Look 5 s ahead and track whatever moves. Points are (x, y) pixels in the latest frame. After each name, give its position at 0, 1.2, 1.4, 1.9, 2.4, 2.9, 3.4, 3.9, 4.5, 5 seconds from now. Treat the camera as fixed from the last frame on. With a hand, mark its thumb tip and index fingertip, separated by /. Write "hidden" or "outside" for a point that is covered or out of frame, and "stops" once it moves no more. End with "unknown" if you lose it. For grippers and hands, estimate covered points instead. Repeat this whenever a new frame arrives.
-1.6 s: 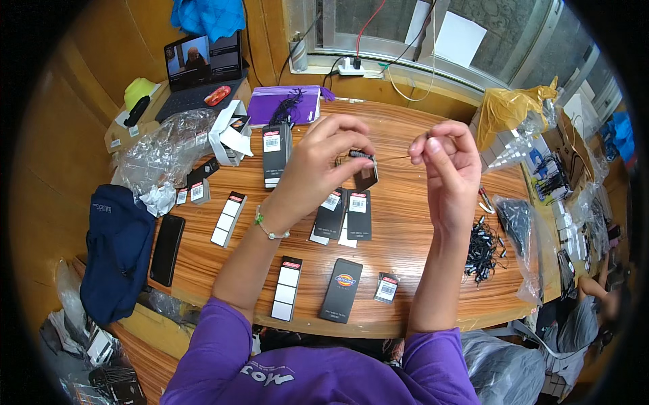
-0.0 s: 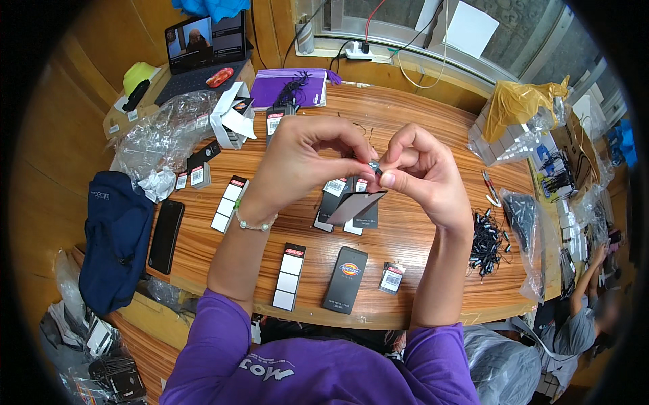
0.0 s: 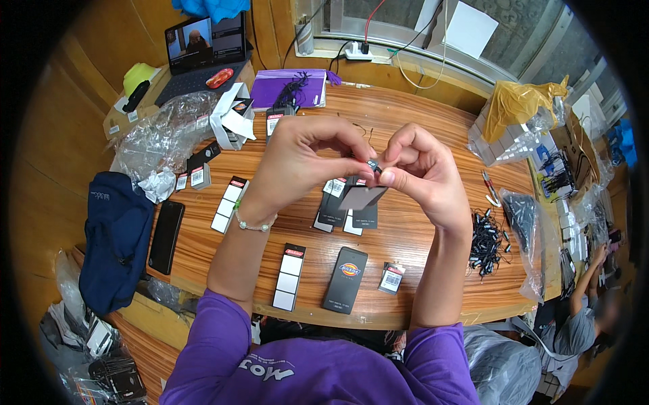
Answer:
black hang tag set with barcode and cord: (361, 196) (358, 179) (373, 161) (369, 187) (369, 198) stops
small barcode tag: (391, 277) (391, 277) (391, 277) (391, 277) (391, 277) (391, 277) (391, 277) (398, 271) (355, 273) (358, 280)
left hand: (365, 170)/(361, 157) (352, 121)/(354, 106) (371, 150)/(373, 120) (368, 170)/(373, 149) (366, 188)/(364, 169) (354, 210)/(349, 180) (347, 279)/(353, 241) (338, 261)/(346, 242) (345, 273)/(350, 251) (350, 278)/(358, 261)
right hand: (383, 172)/(390, 158) (375, 121)/(358, 138) (395, 115)/(378, 123) (414, 95)/(404, 95) (398, 79)/(390, 82) (374, 103)/(370, 107) (398, 269)/(406, 254) (398, 270)/(404, 263) (476, 258)/(477, 255) (499, 243)/(500, 237)

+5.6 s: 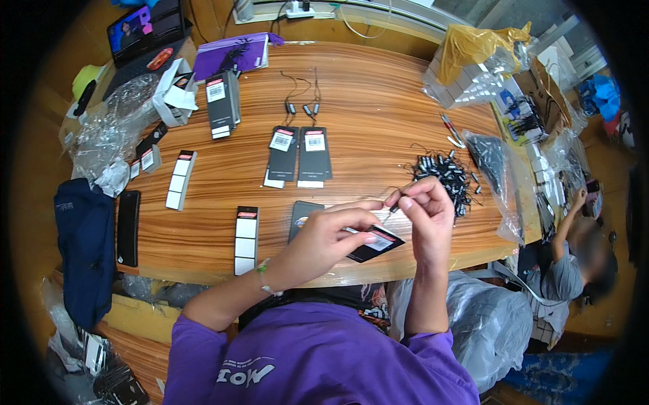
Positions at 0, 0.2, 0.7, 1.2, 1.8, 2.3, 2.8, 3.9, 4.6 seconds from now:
black Dickies logo tag: (371, 245) (368, 250) (318, 220) (295, 189) (296, 182) (299, 189) (265, 166) (279, 158) (332, 134)
small barcode tag: (378, 240) (375, 244) (325, 209) (296, 185) hidden hidden hidden (279, 138) hidden
narrow tag with white squares: (245, 241) (245, 241) (245, 241) (245, 241) (245, 241) hidden hidden (245, 242) (305, 121)
black cord with plastic seal: (393, 209) (384, 212) (336, 179) (334, 205) hidden hidden hidden (290, 103) hidden
left hand: (370, 235)/(378, 224) (367, 238)/(373, 226) (316, 209)/(321, 195) (290, 192)/(291, 174) (295, 193)/(296, 179) (299, 207)/(301, 190) (285, 205)/(293, 197) (244, 232)/(240, 203) (312, 106)/(304, 85)
right hand: (405, 199)/(413, 192) (405, 182)/(413, 172) (405, 143)/(401, 129) (314, 194)/(318, 193) (313, 191)/(316, 188) (315, 188)/(313, 187) (311, 201)/(309, 187) (304, 105)/(296, 80) (334, 93)/(341, 66)

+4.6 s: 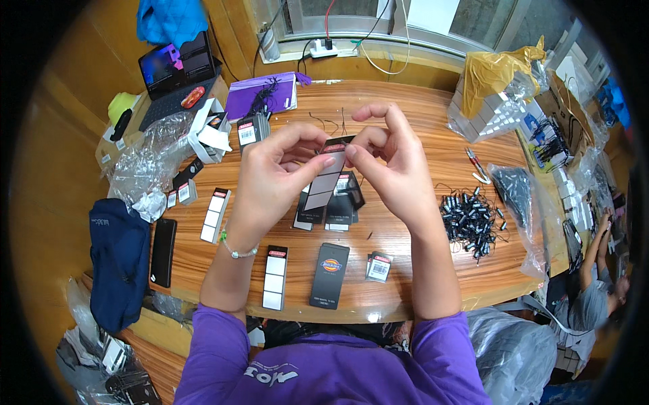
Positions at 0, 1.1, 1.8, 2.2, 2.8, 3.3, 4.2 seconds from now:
black Dickies logo tag: (348, 192) hidden (372, 165) (364, 181) (363, 174) (341, 168) (343, 187)
narrow tag with white squares: (326, 176) (286, 126) (326, 159) hidden hidden hidden hidden
black cord with plastic seal: hidden (351, 139) (361, 161) (360, 157) (369, 149) (330, 135) (337, 151)
left hand: (332, 162)/(324, 142) (332, 160)/(339, 152) (364, 180)/(355, 158) (359, 170)/(355, 154) (358, 171)/(359, 156) (334, 144)/(333, 129) (329, 156)/(336, 146)
right hand: (351, 149)/(357, 122) (392, 112)/(383, 111) (428, 107)/(416, 101) (426, 109)/(415, 102) (427, 107)/(415, 101) (355, 142)/(359, 120) (351, 154)/(358, 134)

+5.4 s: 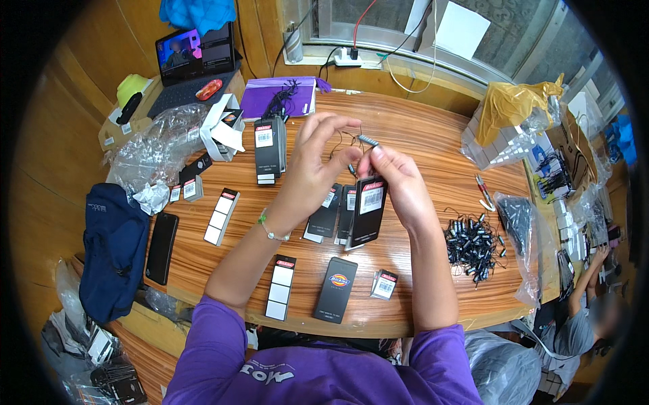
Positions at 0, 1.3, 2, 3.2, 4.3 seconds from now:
black Dickies logo tag: (368, 212) (354, 213) stops
black Dickies logo tag: (336, 290) (336, 290) (336, 290) (388, 244) (427, 254)
small barcode tag: (371, 197) (355, 199) stops
small barcode tag: (384, 285) (384, 285) (384, 285) (382, 230) (432, 252)
black cord with plastic seal: (367, 141) (357, 165) (363, 169) stops
black cord with plastic seal: hidden hidden hidden (473, 277) (490, 234)
left hand: (361, 156)/(358, 131) (350, 200)/(349, 183) (336, 281)/(339, 257) (370, 233)/(375, 200) (425, 248)/(438, 242)
right hand: (375, 148)/(361, 172) (358, 114)/(356, 125) (388, 282)/(398, 266) (480, 269)/(480, 266) (516, 219)/(509, 208)

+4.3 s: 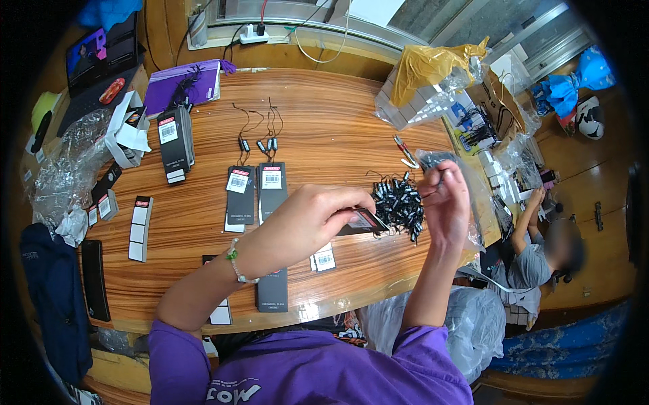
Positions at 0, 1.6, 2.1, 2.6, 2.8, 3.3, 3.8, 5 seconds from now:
black Dickies logo tag: (360, 222) (284, 131) (289, 127) (290, 124) (289, 124) (287, 118) (283, 117) (289, 120)
small barcode tag: (365, 219) (284, 123) (289, 122) (290, 120) (289, 120) hidden hidden hidden
black cord with plastic seal: (422, 190) (310, 161) (288, 163) (286, 166) (290, 166) (301, 164) (286, 170) hidden
left hand: (356, 215)/(370, 207) (279, 120)/(277, 99) (286, 123)/(283, 93) (289, 124)/(284, 93) (289, 126)/(288, 98) (286, 128)/(287, 101) (282, 126)/(289, 103) (285, 134)/(295, 109)
right hand: (448, 173)/(439, 163) (307, 119)/(309, 114) (306, 117)/(310, 112) (306, 116)/(311, 110) (308, 114)/(312, 109) (307, 115)/(312, 110) (296, 120)/(306, 102) (305, 117)/(312, 101)

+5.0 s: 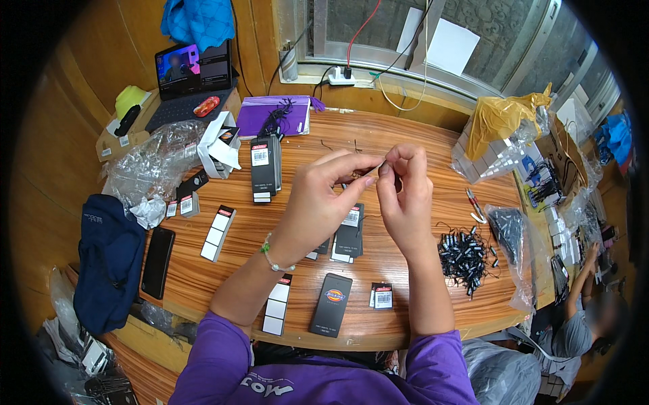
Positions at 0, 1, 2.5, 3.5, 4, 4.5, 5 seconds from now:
black Dickies logo tag: (370, 169) (362, 170) hidden (405, 208) (369, 231) (374, 217) (379, 204)
small barcode tag: hidden hidden hidden (407, 206) (369, 228) hidden hidden
narrow tag with white squares: (277, 305) (277, 305) (277, 305) (281, 294) (382, 194) (370, 170) (338, 136)
black cord with plastic seal: hidden hidden (404, 209) (404, 200) (385, 206) (367, 211) (372, 194)
left hand: (366, 180)/(376, 160) (360, 177)/(369, 164) (397, 203)/(397, 200) (272, 284)/(275, 263) (358, 175)/(357, 158) (369, 179)/(368, 167) (366, 177)/(374, 167)
right hand: (385, 167)/(391, 154) (375, 173)/(382, 150) (454, 147)/(444, 144) (465, 155)/(455, 125) (384, 171)/(390, 157) (387, 169)/(394, 157) (391, 166)/(389, 154)

